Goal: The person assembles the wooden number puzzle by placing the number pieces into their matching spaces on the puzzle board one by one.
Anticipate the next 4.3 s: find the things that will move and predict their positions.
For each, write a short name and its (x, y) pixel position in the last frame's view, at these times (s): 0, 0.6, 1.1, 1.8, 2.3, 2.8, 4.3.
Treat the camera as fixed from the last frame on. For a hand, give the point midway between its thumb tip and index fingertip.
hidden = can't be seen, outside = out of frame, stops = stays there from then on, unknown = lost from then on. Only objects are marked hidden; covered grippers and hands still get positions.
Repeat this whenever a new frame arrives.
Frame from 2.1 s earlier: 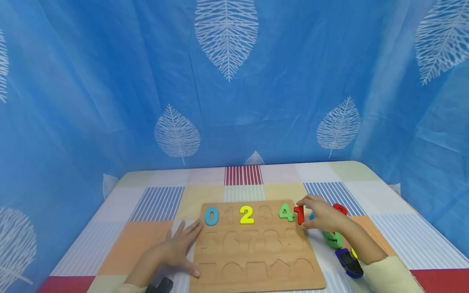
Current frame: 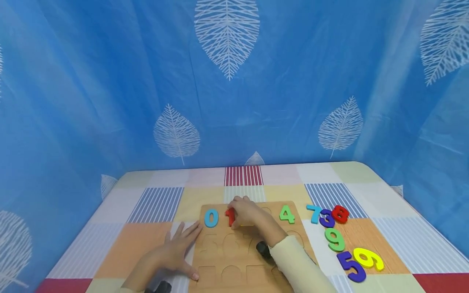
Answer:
purple number 3 piece: (328, 218) (328, 218) (328, 218) (328, 218) (328, 215) (328, 211) (292, 199)
right hand: (231, 220) (230, 220) (230, 218) (254, 215) (301, 213) (324, 212) (290, 200)

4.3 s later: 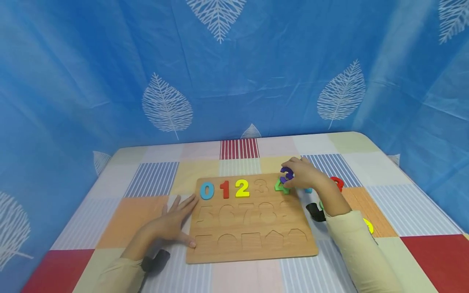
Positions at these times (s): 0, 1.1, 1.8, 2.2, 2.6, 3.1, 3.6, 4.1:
purple number 3 piece: (287, 175) (259, 184) (260, 186) stops
right hand: (285, 176) (258, 185) (259, 189) stops

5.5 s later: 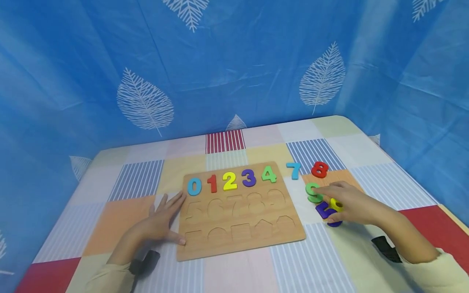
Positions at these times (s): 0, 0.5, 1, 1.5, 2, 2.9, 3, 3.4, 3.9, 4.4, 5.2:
purple number 5 piece: (328, 213) (330, 216) (328, 218) (286, 205) (218, 195) (190, 210) (190, 211) (192, 211) stops
right hand: (321, 208) (328, 219) (326, 223) (286, 209) (217, 198) (187, 211) (187, 212) (188, 212) (191, 211) (214, 204) (310, 194)

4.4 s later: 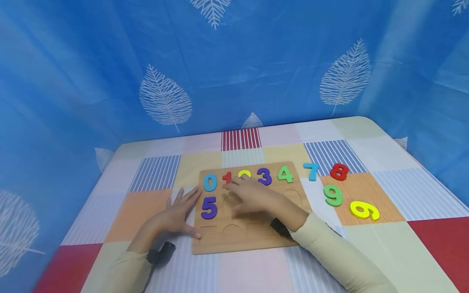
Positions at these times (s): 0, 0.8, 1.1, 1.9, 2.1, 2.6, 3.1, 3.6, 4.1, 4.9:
green number 9 piece: (333, 195) (334, 195) (333, 196) (320, 189) (313, 185) (304, 188) (297, 194) (295, 197) stops
right hand: (229, 202) (329, 197) (328, 200) (315, 192) (309, 189) (300, 191) (292, 198) (291, 202) (291, 202) (303, 180)

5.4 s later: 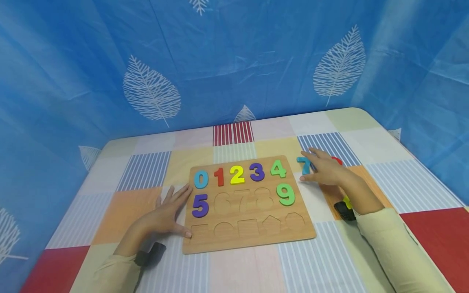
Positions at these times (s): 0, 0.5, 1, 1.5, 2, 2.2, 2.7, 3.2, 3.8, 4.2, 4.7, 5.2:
light blue number 7 piece: (305, 165) (306, 169) (303, 171) (304, 172) (281, 169) (271, 178) (245, 185) (242, 195) (242, 200) stops
right hand: (303, 166) (303, 172) (300, 173) (302, 174) (281, 171) (269, 179) (245, 188) (241, 200) (240, 205) (240, 205) (250, 195) (276, 177)

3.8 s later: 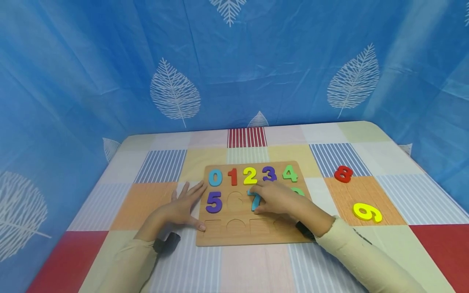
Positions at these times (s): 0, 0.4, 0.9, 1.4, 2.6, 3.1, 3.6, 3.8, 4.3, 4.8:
red number 8 piece: (343, 173) (343, 173) (343, 173) (343, 173) (341, 172) (334, 172) (311, 173) (305, 174) (287, 186) (278, 195)
right hand: (253, 204) (253, 203) (263, 195) (288, 180) (340, 174) (332, 173) (308, 174) (301, 175) (283, 185) (274, 195)

